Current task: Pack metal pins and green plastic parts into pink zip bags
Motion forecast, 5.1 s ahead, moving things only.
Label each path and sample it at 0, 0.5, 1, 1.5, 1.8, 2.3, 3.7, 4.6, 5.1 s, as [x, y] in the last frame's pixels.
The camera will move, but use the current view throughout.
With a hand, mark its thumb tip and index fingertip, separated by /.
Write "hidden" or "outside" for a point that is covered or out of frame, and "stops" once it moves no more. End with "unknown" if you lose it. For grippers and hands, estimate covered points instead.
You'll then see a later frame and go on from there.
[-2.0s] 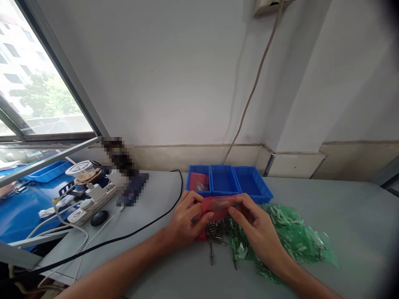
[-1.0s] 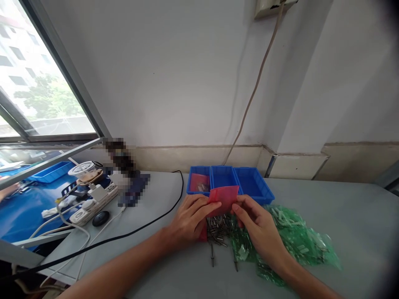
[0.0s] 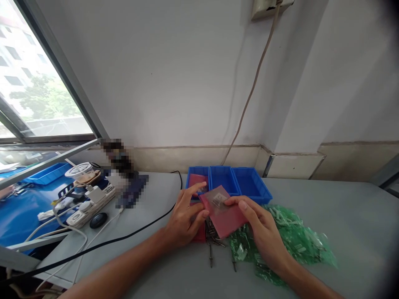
pink zip bag with small parts: [223, 211] [225, 198] [219, 212] [212, 209] [217, 215] [219, 203] [223, 211] [220, 201] [218, 211]
left hand: [204, 210]/[207, 214] [202, 217]/[218, 205] [205, 217]/[214, 209] [201, 210]/[204, 198] [197, 209]/[211, 200] [204, 205]/[206, 207] [209, 225]/[215, 216] [201, 210]/[213, 205] [205, 215]/[216, 201]
right hand: [241, 200]/[228, 207] [235, 200]/[234, 212] [229, 203]/[228, 193] [226, 211]/[221, 213] [226, 208]/[224, 210] [230, 207]/[225, 210] [233, 200]/[231, 205] [230, 205]/[227, 207] [228, 204]/[228, 202]

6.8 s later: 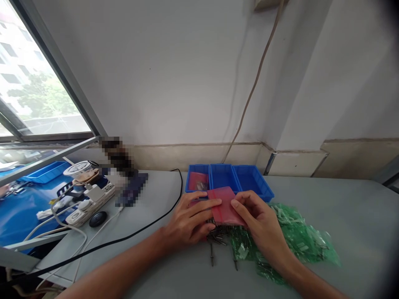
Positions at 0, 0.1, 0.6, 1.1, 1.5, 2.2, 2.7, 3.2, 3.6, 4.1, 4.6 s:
pink zip bag with small parts: [225, 207] [227, 205] [218, 213] [210, 198] [212, 199] [216, 207] [220, 203] [218, 207] [214, 200] [217, 205] [222, 210]
left hand: [213, 226]/[217, 216] [210, 220]/[219, 212] [205, 209]/[212, 199] [203, 199]/[202, 203] [204, 198]/[197, 209] [208, 207]/[210, 209] [202, 204]/[209, 191] [202, 206]/[216, 197] [205, 201]/[206, 206] [208, 203]/[204, 212] [209, 211]/[211, 214]
right hand: [234, 198]/[236, 202] [237, 197]/[234, 204] [232, 202]/[227, 206] [230, 207]/[217, 209] [229, 207]/[218, 206] [227, 211]/[220, 207] [227, 206]/[226, 200] [226, 206]/[225, 202] [230, 202]/[223, 205] [226, 205]/[226, 215] [230, 200]/[231, 210]

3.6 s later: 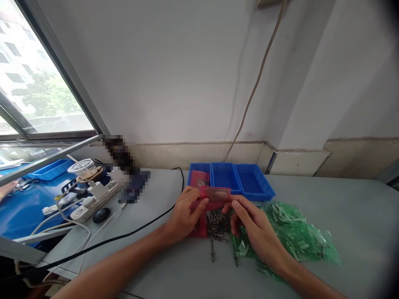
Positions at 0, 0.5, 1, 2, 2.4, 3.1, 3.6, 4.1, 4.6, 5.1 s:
pink zip bag with small parts: [215, 199] [218, 203] [223, 208] [219, 194] [221, 204] [211, 201] [198, 181] stops
left hand: [206, 199]/[207, 204] [209, 201]/[206, 210] [210, 208]/[213, 211] [199, 203]/[216, 196] [203, 204]/[215, 198] [203, 195]/[203, 184] [195, 185]/[198, 179] [195, 184]/[198, 177] [196, 185]/[200, 179] [197, 186]/[201, 179]
right hand: [231, 200]/[224, 204] [227, 203]/[227, 213] [231, 199]/[232, 208] [231, 199]/[230, 207] [230, 200]/[235, 216] [231, 200]/[220, 199] [231, 200]/[223, 191] [231, 202]/[225, 194] [231, 201]/[225, 195] [231, 202]/[224, 198]

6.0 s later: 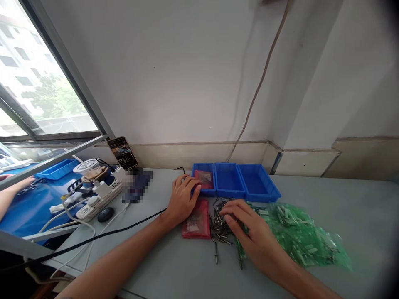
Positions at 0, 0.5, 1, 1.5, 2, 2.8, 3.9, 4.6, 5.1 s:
pink zip bag with small parts: [196, 220] [196, 220] [196, 220] [201, 216] [213, 205] [215, 199] [206, 211] [203, 213] [207, 209]
left hand: [199, 186]/[201, 184] [202, 189]/[202, 183] [198, 186]/[201, 177] [196, 184]/[198, 176] [209, 198]/[202, 177] [205, 198]/[208, 195] [212, 200]/[210, 207] [207, 192]/[207, 188] [208, 193]/[210, 189]
right hand: [228, 215]/[220, 218] [218, 241]/[206, 232] [218, 246]/[201, 229] [220, 237]/[206, 227] [232, 213]/[220, 205] [233, 212]/[220, 208] [220, 232]/[208, 222] [219, 236]/[208, 232] [223, 226]/[213, 221]

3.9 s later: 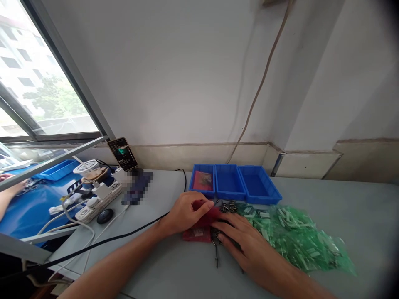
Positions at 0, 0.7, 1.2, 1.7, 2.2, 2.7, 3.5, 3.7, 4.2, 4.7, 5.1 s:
pink zip bag with small parts: [206, 213] [203, 215] [207, 212] [217, 222] [221, 218] [222, 209] [224, 216] stops
left hand: [212, 202]/[210, 209] [207, 194]/[208, 190] [208, 195]/[210, 191] [206, 202]/[215, 198] [214, 212]/[217, 201] [218, 216]/[219, 210] [219, 217]/[218, 219] [219, 216]/[218, 219] [218, 219]/[216, 221] [219, 220]/[217, 217] [218, 218]/[218, 217]
right hand: [220, 235]/[209, 225] [220, 239]/[208, 235] [224, 228]/[213, 224] [232, 215]/[218, 214] [236, 209]/[225, 209] [233, 210]/[231, 217] [230, 215]/[228, 221] stops

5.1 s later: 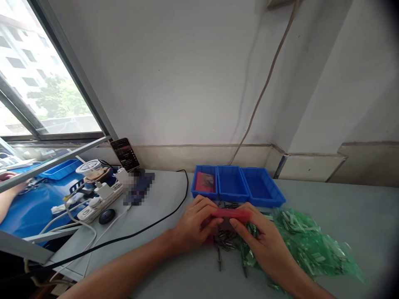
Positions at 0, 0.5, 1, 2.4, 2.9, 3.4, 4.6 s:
pink zip bag with small parts: [229, 218] [232, 212] [231, 204] [225, 204] [227, 210] [227, 211] [233, 224]
left hand: [222, 220]/[221, 220] [218, 215]/[217, 195] [212, 212]/[225, 203] [214, 203]/[212, 207] [217, 212]/[214, 192] [217, 215]/[219, 201] [218, 227]/[230, 222]
right hand: [233, 218]/[229, 224] [234, 210]/[230, 210] [245, 201]/[249, 202] [237, 206]/[235, 213] [237, 208]/[236, 215] [237, 209]/[236, 218] [243, 204]/[244, 198]

